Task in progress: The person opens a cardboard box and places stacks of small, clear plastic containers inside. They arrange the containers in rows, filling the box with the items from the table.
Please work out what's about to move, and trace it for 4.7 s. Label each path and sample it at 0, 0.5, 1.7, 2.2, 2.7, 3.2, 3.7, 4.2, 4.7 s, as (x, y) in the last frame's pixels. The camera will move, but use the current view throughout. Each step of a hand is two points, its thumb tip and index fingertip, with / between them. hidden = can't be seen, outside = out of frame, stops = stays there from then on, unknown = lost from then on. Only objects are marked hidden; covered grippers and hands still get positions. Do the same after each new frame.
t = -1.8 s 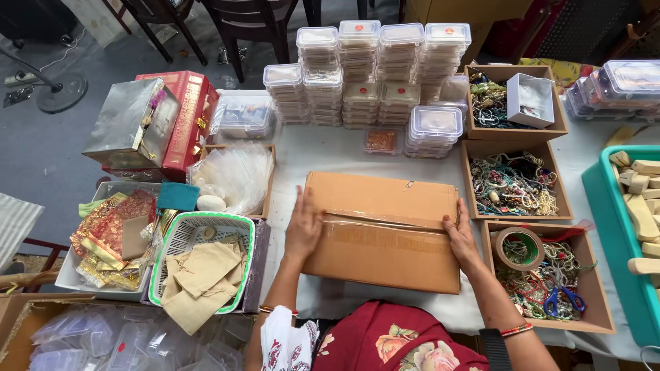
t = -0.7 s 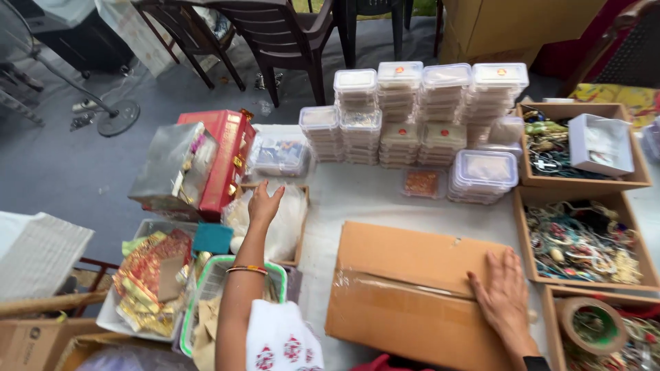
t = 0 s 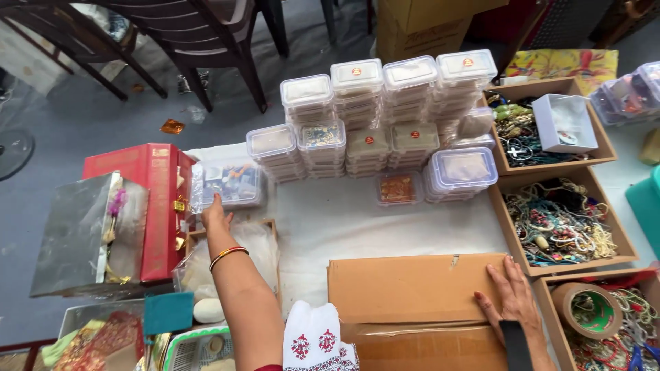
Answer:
taped brown cardboard box: (423, 322) (423, 322) (423, 322) (423, 322) (423, 322) (426, 303) (440, 317) (426, 342) (249, 329)
large clear lidded container of trinkets: (229, 182) (225, 183) outside outside outside stops
left hand: (217, 191)/(217, 202) (221, 190)/(220, 193) outside/(137, 369) (112, 367)/(116, 354) (200, 333)/(182, 335) (323, 284)/(340, 274) (322, 314)/(336, 306) (318, 367)/(337, 342) outside
right hand: (479, 293)/(493, 265) (476, 293)/(489, 266) (482, 294)/(494, 266) (484, 296)/(494, 267) (485, 294)/(500, 264) (529, 344)/(519, 323) (555, 340)/(527, 322) (545, 345)/(520, 315) (340, 240)/(329, 204)

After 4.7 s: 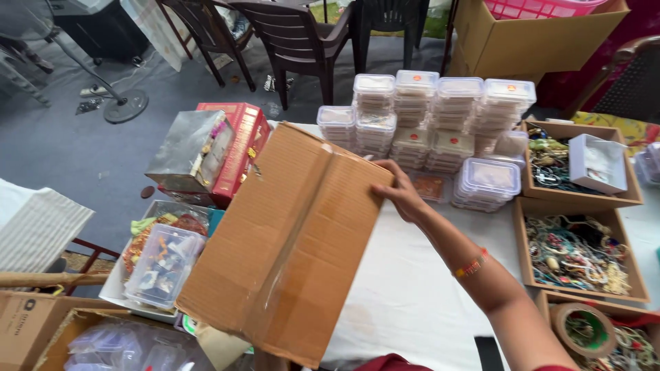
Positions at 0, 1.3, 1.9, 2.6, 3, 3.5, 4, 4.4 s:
taped brown cardboard box: (287, 242) (260, 197) (260, 193) (266, 177) (265, 172) (270, 151) (279, 137) (283, 135)
left hand: (236, 324)/(262, 294) (231, 269)/(249, 247) (232, 259)/(248, 237) (233, 227)/(245, 215) (236, 216)/(246, 217) (241, 194)/(249, 198) (253, 179)/(255, 189) (261, 183)/(260, 193)
right hand: (373, 188)/(372, 167) (341, 151)/(338, 119) (345, 149)/(347, 132) (354, 141)/(349, 139) stops

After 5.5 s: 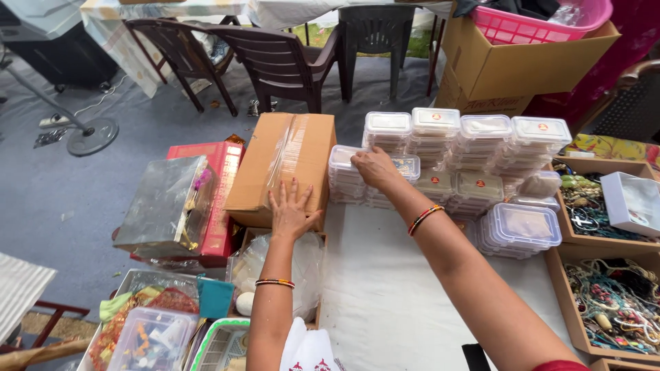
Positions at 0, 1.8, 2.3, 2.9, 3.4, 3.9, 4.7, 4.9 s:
open Butter Cookies cardboard box: hidden hidden hidden outside outside outside (490, 339) (485, 366)
right hand: (365, 166)/(357, 165) (483, 356)/(473, 329) outside/(510, 355) outside outside outside (613, 358)/(608, 321) outside

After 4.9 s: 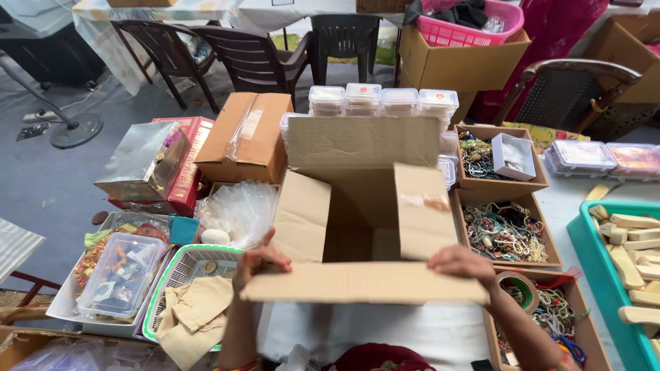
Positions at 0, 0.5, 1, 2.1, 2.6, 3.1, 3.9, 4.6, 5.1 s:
open Butter Cookies cardboard box: (363, 222) (373, 248) (370, 261) (359, 225) (360, 242) (357, 249) (354, 266) (363, 247) (360, 244)
small clear plastic containers with lilac lids: (447, 170) (447, 170) (447, 170) (447, 170) (447, 170) (447, 170) (447, 170) (447, 170) (427, 171)
left hand: (225, 249)/(271, 259) (316, 328)/(324, 318) (331, 310)/(322, 292) (293, 299)/(261, 238) (305, 253)/(296, 202) (335, 206)/(317, 186) (329, 215)/(320, 208) (328, 210)/(329, 205) (332, 207)/(327, 202)
right hand: (446, 279)/(436, 272) (410, 337)/(388, 305) (511, 271)/(494, 246) (445, 295)/(440, 249) (421, 251)/(416, 186) (421, 241)/(427, 180) (439, 324)/(405, 301) (456, 183)/(448, 178) (432, 191)/(420, 148)

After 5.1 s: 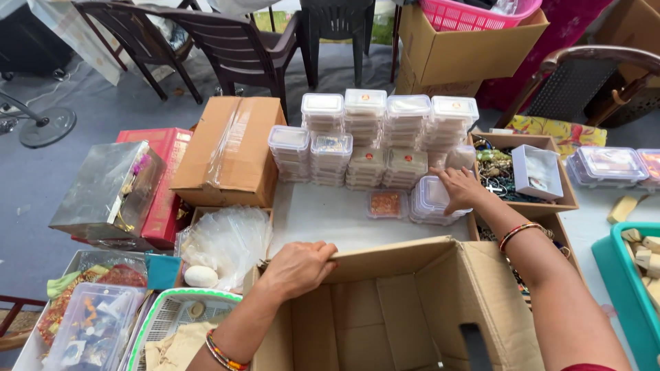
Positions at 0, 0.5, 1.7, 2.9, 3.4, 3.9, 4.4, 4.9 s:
open Butter Cookies cardboard box: (371, 314) (376, 333) (380, 317) (375, 334) (378, 333) (375, 316) stops
small clear plastic containers with lilac lids: (440, 194) (363, 338) (323, 298) hidden hidden hidden hidden hidden
small clear plastic containers with lilac lids: hidden (432, 210) (430, 193) (315, 306) stops
blue-handled scissors: outside outside outside outside outside outside outside (624, 358)
left hand: (335, 264)/(327, 256) (337, 256)/(334, 253) (354, 273)/(336, 255) (348, 256)/(337, 256) (334, 259)/(326, 257) (333, 254)/(328, 247) (334, 252)/(330, 245) (338, 251)/(332, 244)
right hand: (447, 217)/(432, 166) (396, 359)/(344, 311) (435, 221)/(439, 197) (328, 352)/(322, 324) (540, 234)/(549, 207) (537, 331)/(549, 329) outside (568, 350)/(586, 345)

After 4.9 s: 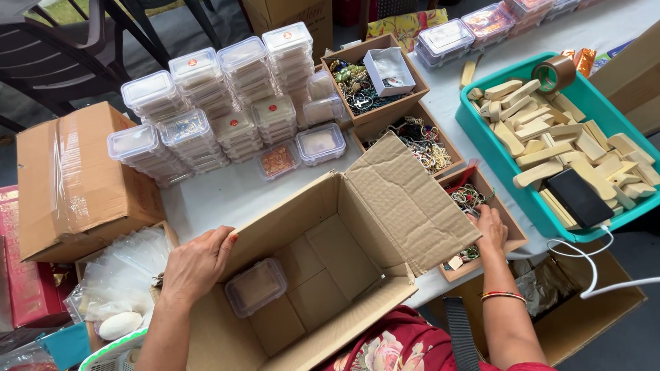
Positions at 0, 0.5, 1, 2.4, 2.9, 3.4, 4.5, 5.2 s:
open Butter Cookies cardboard box: (299, 274) (303, 275) (300, 281) (294, 291) (300, 289) (298, 289) (287, 275) (301, 287)
small clear plastic containers with lilac lids: (321, 143) (321, 143) (321, 143) (294, 256) (243, 298) (248, 289) (248, 289) hidden
small clear plastic containers of beads: hidden hidden hidden (313, 152) (313, 152) (313, 152) (330, 152) (250, 291)
blue-handled scissors: (503, 201) (518, 169) hidden hidden hidden hidden hidden hidden
left hand: (233, 236)/(229, 232) (238, 235)/(233, 230) (236, 237)/(230, 236) (238, 237)/(231, 240) (242, 234)/(236, 236) (252, 263)/(241, 250) (243, 251)/(228, 240) (229, 221)/(237, 220)
right hand: (469, 216)/(480, 206) (538, 153)/(539, 153) (393, 54)/(386, 22) (353, 243)/(280, 229) (274, 312)/(249, 292) (295, 147)/(285, 132) (336, 156)/(320, 138) (257, 292)/(241, 268)

